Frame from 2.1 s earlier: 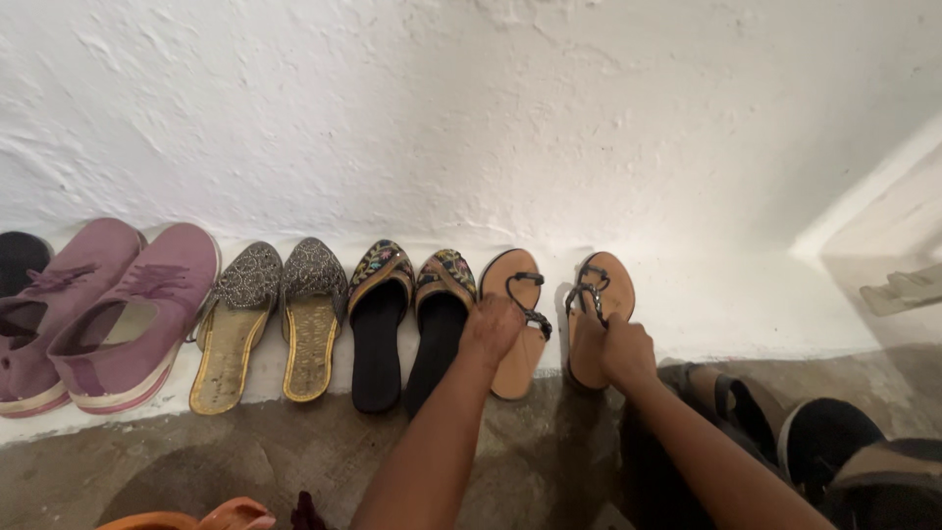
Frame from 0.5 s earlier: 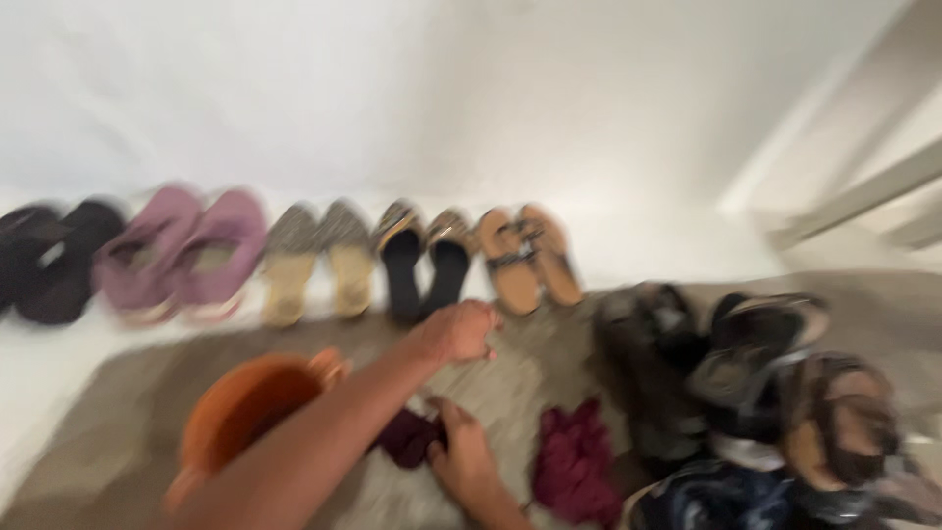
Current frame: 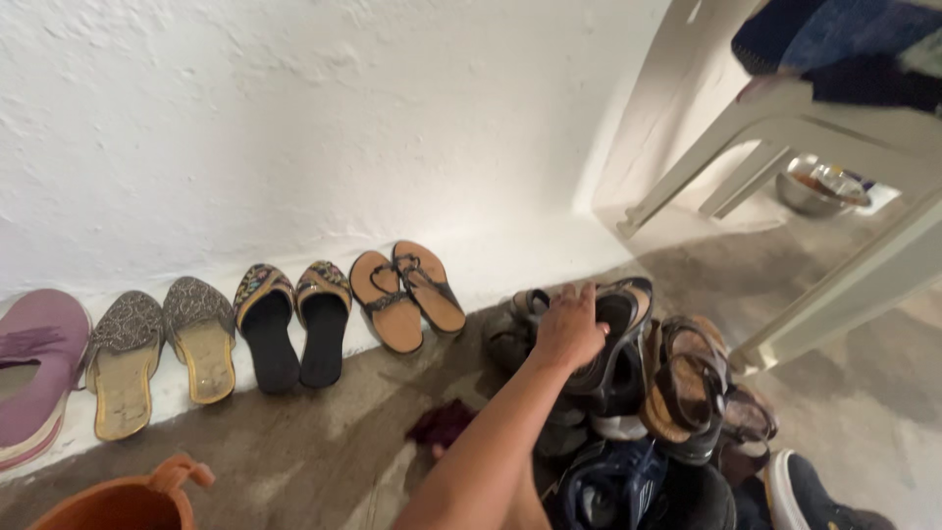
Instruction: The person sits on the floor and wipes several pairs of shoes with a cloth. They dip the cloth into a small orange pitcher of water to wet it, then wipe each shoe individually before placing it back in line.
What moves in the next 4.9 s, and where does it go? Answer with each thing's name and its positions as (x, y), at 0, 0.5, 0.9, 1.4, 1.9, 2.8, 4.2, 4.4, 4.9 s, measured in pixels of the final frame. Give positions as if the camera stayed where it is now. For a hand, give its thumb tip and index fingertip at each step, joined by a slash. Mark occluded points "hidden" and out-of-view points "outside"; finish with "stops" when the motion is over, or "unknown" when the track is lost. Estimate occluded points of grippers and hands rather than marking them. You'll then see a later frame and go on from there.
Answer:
black and tan wedge sandal: (611, 339) (472, 291) (293, 469) outside outside outside outside outside outside
dark maroon cloth: (442, 427) (476, 401) (408, 320) (262, 482) (265, 521) (244, 496) (384, 478) (397, 431) (261, 446)
small orange pitcher: (118, 509) (118, 509) (118, 509) (118, 509) outside outside stops
left hand: (604, 327)/(586, 287) (452, 263)/(447, 265) (271, 451)/(266, 410) (37, 475)/(3, 456) outside (175, 454)/(165, 436) (237, 485)/(237, 476) (290, 507)/(263, 491) (300, 497)/(277, 454)
right hand: (481, 429)/(464, 415) (503, 385)/(478, 379) (441, 318)/(409, 301) outside/(230, 498) outside outside/(198, 501) (392, 453)/(377, 451) (415, 415)/(388, 397) (228, 507)/(206, 470)

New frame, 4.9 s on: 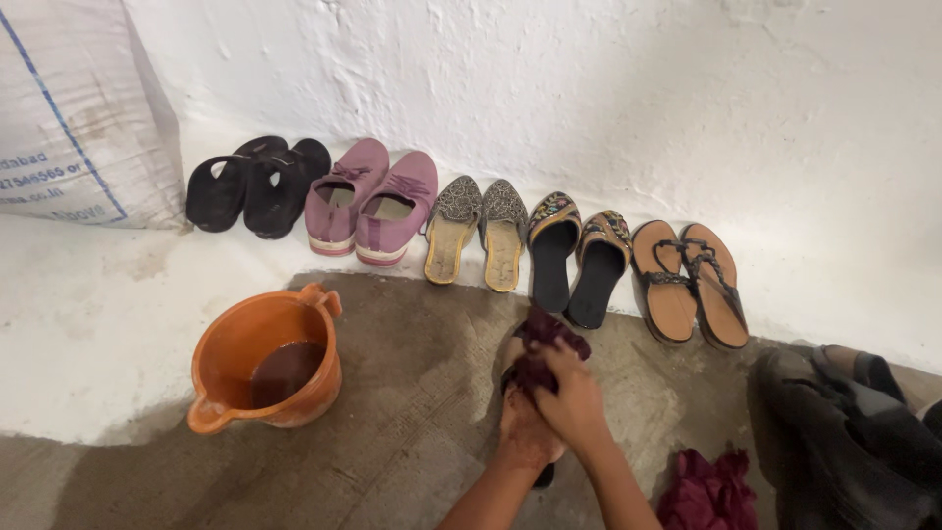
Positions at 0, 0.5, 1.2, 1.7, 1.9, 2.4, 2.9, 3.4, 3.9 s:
black and tan wedge sandal: (527, 386) (541, 396) (520, 376) (501, 374) (506, 388) (575, 416) (558, 476) (553, 429) (559, 406)
dark maroon cloth: (545, 350) (543, 332) (525, 455) (513, 428) (527, 483) (649, 364) (557, 431) (600, 401) (624, 378)
left hand: (569, 413)/(563, 367) (553, 401)/(544, 361) (504, 364)/(517, 370) (489, 367)/(510, 363) (522, 385)/(518, 384) (603, 440)/(608, 416) (613, 460)/(605, 444) (594, 442)/(595, 412) (601, 424)/(585, 420)
right hand: (533, 387)/(529, 349) (539, 334)/(538, 320) (516, 504)/(524, 450) (499, 476)/(508, 427) (537, 511)/(527, 480) (639, 379)/(654, 359) (568, 441)/(552, 415) (610, 389)/(602, 359) (622, 402)/(623, 356)

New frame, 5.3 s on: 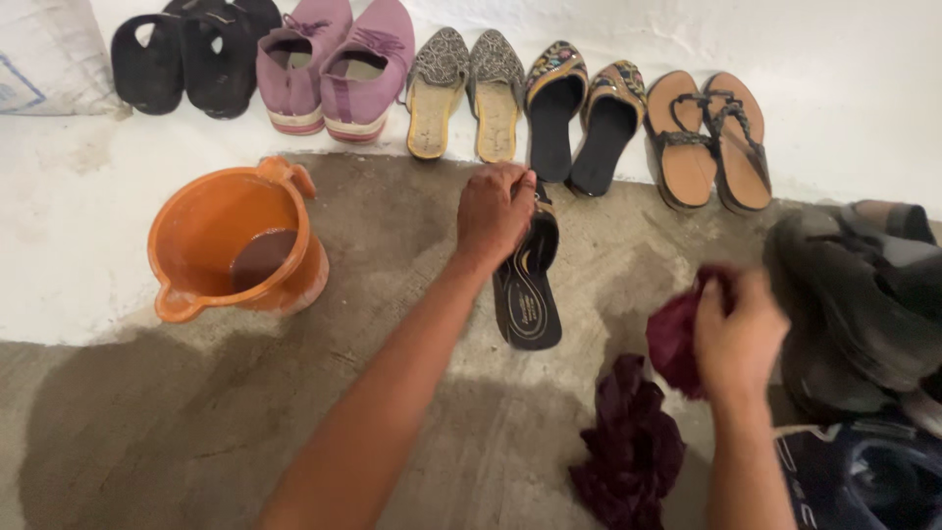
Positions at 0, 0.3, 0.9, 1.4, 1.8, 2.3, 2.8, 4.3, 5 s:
black and tan wedge sandal: (527, 272) (522, 269) (529, 245) (501, 288) (521, 280) (517, 293) (518, 264) (471, 227) (411, 205)
crimson cloth: (683, 333) (521, 290) (509, 282) (542, 283) (517, 369) (549, 252) (554, 296) (532, 255) (503, 282)
left hand: (531, 176)/(527, 179) (548, 228)/(563, 210) (539, 220)/(559, 201) (541, 201)/(552, 193) (544, 218)/(555, 205) (542, 211)/(548, 187) (543, 220)/(552, 213) (508, 262)/(495, 233) (451, 236)/(452, 216)
right hand: (708, 281)/(713, 267) (517, 275)/(535, 252) (503, 294)/(522, 269) (511, 272)/(519, 238) (506, 385)/(510, 357) (559, 259)/(561, 235) (510, 267)/(515, 262) (545, 259)/(550, 253) (256, 278)/(275, 251)

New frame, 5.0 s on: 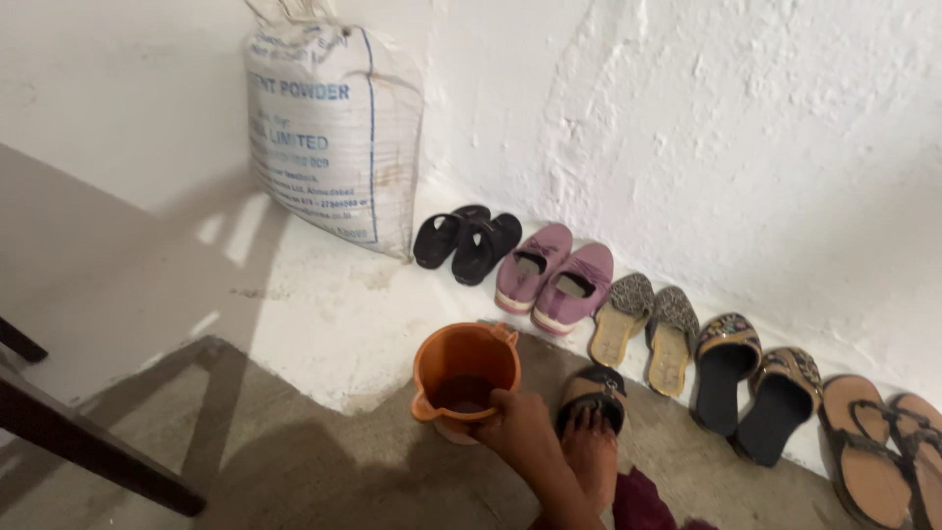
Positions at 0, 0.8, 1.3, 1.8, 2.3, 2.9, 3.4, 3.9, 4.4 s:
black and tan wedge sandal: (592, 409) (376, 303) (377, 296) (354, 312) (354, 312) (354, 312) hidden hidden hidden
small orange pitcher: (465, 380) (470, 341) (388, 369) (286, 397) (323, 381) (503, 347) (397, 423) outside outside
left hand: (604, 446)/(608, 428) (403, 313)/(410, 313) (406, 302)/(407, 288) (354, 292)/(344, 282) (292, 346)/(306, 344) (456, 324)/(472, 307) (314, 428)/(319, 400) outside outside
right hand: (472, 421)/(488, 405) (458, 381)/(477, 370) (377, 414)/(402, 413) (284, 442)/(307, 423) (344, 422)/(353, 385) (562, 375)/(541, 356) (471, 396)/(469, 376) outside outside

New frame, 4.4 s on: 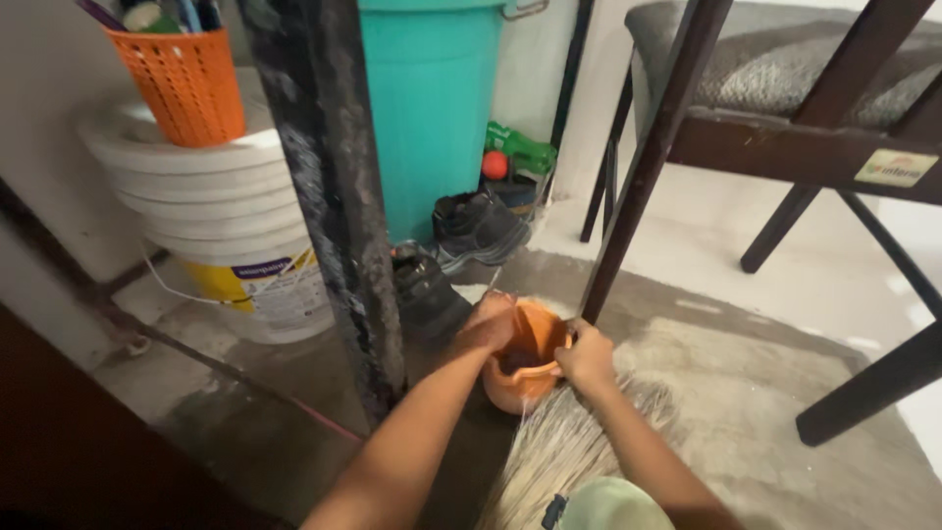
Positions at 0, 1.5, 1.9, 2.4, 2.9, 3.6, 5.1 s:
small orange pitcher: (525, 353) (552, 465) outside outside outside hidden hidden
left hand: (507, 311)/(508, 310) (494, 388)/(500, 372) outside outside outside unknown
right hand: (561, 345)/(565, 327) (619, 451)/(619, 440) outside outside outside unknown

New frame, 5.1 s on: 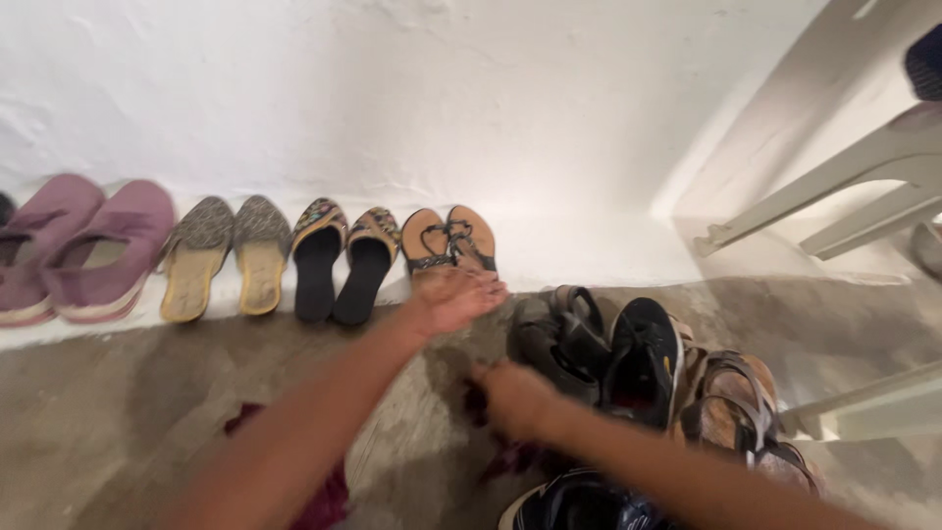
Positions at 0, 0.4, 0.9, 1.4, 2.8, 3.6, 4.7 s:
black and tan wedge sandal: (580, 327) (600, 298) (549, 313) (375, 344) (385, 307) (443, 352) (393, 425)
dark maroon cloth: (497, 427) (656, 292) (532, 217) (395, 396) (390, 366) hidden (331, 469)
left hand: (480, 291)/(492, 277) (633, 350)/(621, 319) (579, 344)/(554, 323) (383, 436)/(368, 422) (397, 301)/(395, 299) (441, 320)/(441, 311) (398, 407)/(411, 385)
right hand: (492, 415)/(478, 383) (634, 235)/(628, 228) (551, 165)/(553, 143) (414, 357)/(430, 326) (380, 346)/(392, 326) (375, 366)/(397, 339) (363, 433)/(371, 414)

